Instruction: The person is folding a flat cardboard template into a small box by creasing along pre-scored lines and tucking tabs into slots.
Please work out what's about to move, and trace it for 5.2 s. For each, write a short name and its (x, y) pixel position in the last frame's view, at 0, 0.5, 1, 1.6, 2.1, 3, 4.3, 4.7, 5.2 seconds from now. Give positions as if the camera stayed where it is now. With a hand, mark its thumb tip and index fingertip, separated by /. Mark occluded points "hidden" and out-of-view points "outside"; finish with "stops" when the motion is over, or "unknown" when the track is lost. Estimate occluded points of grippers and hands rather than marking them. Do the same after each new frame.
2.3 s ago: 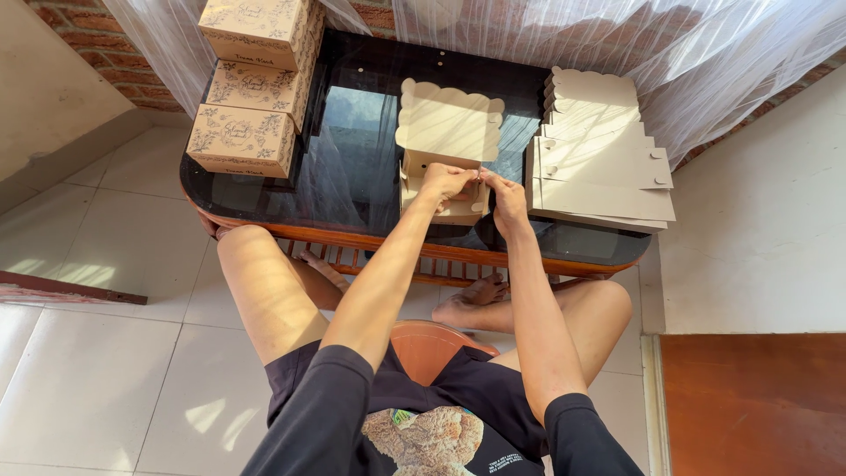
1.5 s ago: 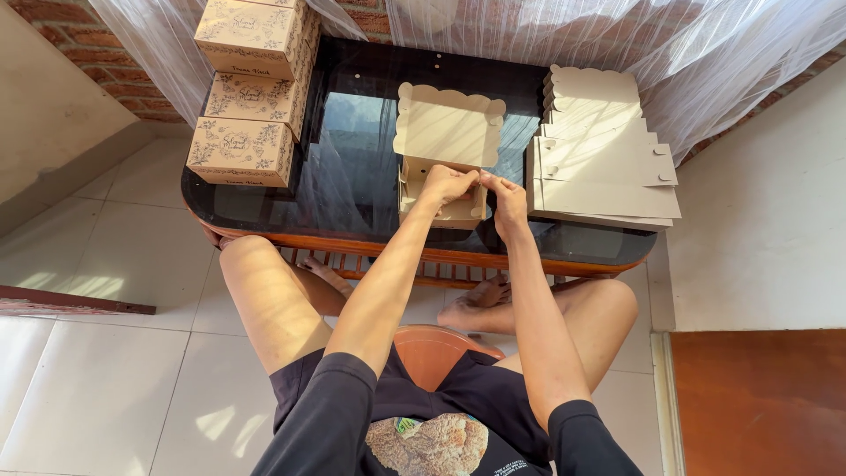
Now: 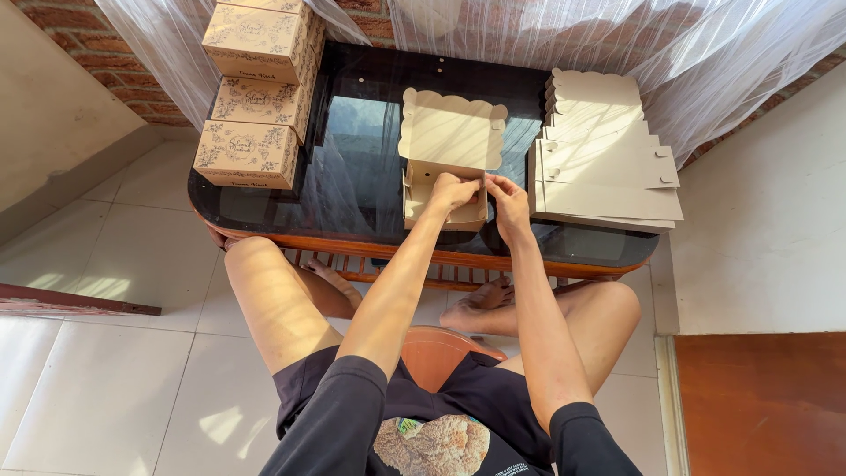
left hand: (484, 185)/(478, 192) (483, 184)/(480, 190) (475, 191)/(476, 193) (463, 183)/(462, 186) (414, 175)/(408, 185) (409, 173)/(408, 187) (403, 181)/(403, 189) (405, 178)/(405, 186) (412, 179)/(405, 191)
right hand: (483, 180)/(483, 176) (480, 181)/(476, 175) (482, 183)/(476, 177) (484, 176)/(480, 179) (484, 176)/(481, 175) (405, 173)/(408, 184) (416, 181)/(417, 192) (408, 180)/(409, 190) (416, 181)/(416, 193)

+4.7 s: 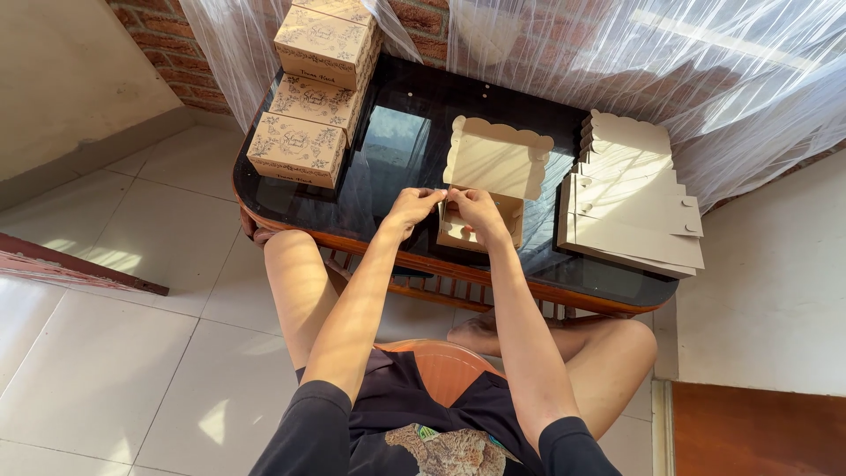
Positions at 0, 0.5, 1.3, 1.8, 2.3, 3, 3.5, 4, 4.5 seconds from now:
left hand: (446, 192)/(443, 199) (455, 193)/(444, 204) (450, 191)/(444, 202) (445, 193)/(444, 190) (445, 196)/(445, 192) (456, 192)/(448, 192) (456, 195)/(447, 194) (445, 168)/(445, 182) (458, 152)/(456, 149)
right hand: (450, 193)/(447, 204) (452, 196)/(450, 208) (450, 198)/(452, 211) (449, 199)/(449, 207) (447, 202)/(447, 205) (462, 196)/(459, 194) (536, 174)/(523, 176) (521, 176)/(521, 172) (517, 179)/(518, 178)

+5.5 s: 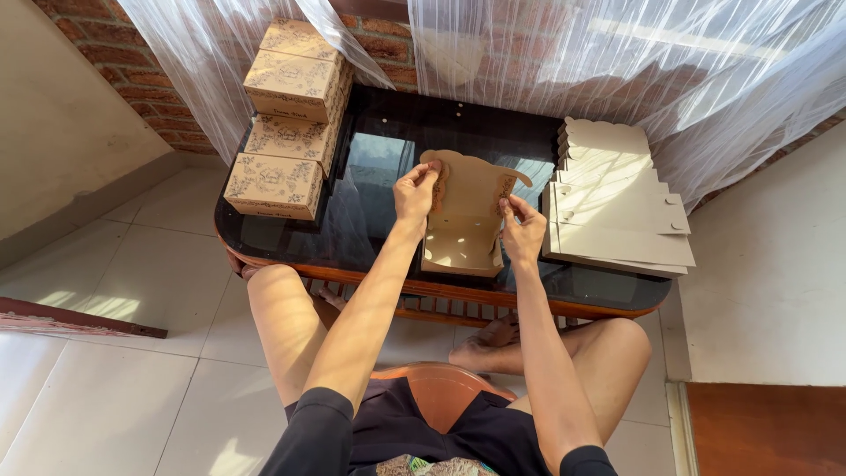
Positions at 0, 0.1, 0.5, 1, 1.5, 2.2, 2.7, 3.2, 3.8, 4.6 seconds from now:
left hand: (440, 163)/(440, 164) (438, 162)/(438, 165) (437, 196)/(439, 180) (434, 198)/(434, 182) (436, 201)/(437, 184) (446, 154)/(446, 148) (443, 158)/(449, 149) (443, 175)/(450, 153) (452, 192)/(442, 166) (436, 182)/(437, 160)
right hand: (505, 199)/(509, 197) (505, 199)/(509, 196) (504, 197)/(508, 194) (499, 213)/(507, 192) (521, 173)/(521, 167) (511, 175)/(517, 168) (514, 172)/(516, 168) (515, 176)/(519, 169) (510, 184)/(527, 167) (529, 191)/(528, 177)

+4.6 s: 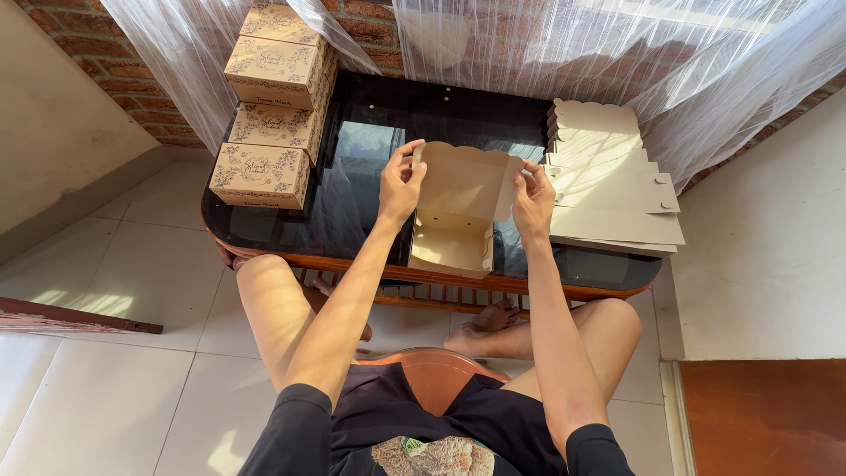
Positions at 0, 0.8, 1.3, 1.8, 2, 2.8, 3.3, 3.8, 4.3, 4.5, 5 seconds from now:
open kraft cardboard box with scalloped lid: (459, 212) (456, 212) (458, 218) (461, 216) (461, 213) (454, 217) (459, 235) (454, 236) stops
left hand: (422, 167)/(423, 144) (424, 169)/(431, 144) (438, 179)/(430, 170) (424, 165)/(434, 156) (411, 163)/(434, 166) (435, 175)/(433, 163) (463, 216)/(470, 214) (446, 227)/(452, 225) (410, 214)/(417, 218) (407, 213)/(416, 216) (391, 212)/(422, 196)
right hand: (516, 173)/(515, 160) (510, 175)/(516, 154) (494, 179)/(503, 168) (511, 170)/(506, 163) (518, 167)/(504, 167) (485, 183)/(483, 179) (474, 219)/(477, 218) (470, 225)/(472, 225) (480, 230)/(484, 229) (508, 227)/(509, 228) (518, 217)/(516, 216)

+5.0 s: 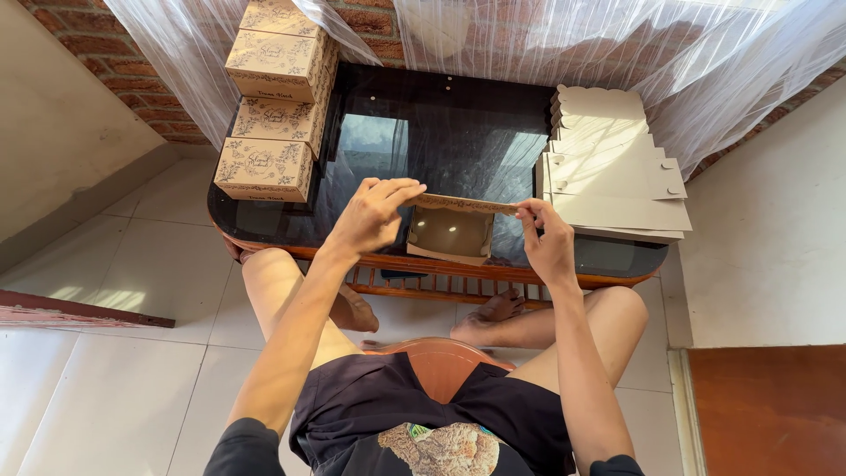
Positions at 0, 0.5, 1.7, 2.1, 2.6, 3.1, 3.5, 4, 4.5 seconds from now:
open kraft cardboard box with scalloped lid: (453, 226) (460, 217) (459, 212) stops
left hand: (392, 208)/(422, 191) (432, 181)/(433, 173) (417, 173)/(437, 158) (415, 173)/(435, 158) (418, 175)/(430, 148) (423, 164)/(432, 154) (430, 180)/(421, 155) (517, 199)/(515, 197) (513, 198)/(511, 201)
right hand: (520, 211)/(518, 209) (523, 198)/(525, 181) (518, 187)/(517, 174) (517, 189)/(511, 173) (516, 189)/(517, 165) (507, 182)/(514, 164) (508, 191)/(511, 174) (519, 200)/(513, 183) (525, 195)/(532, 170)

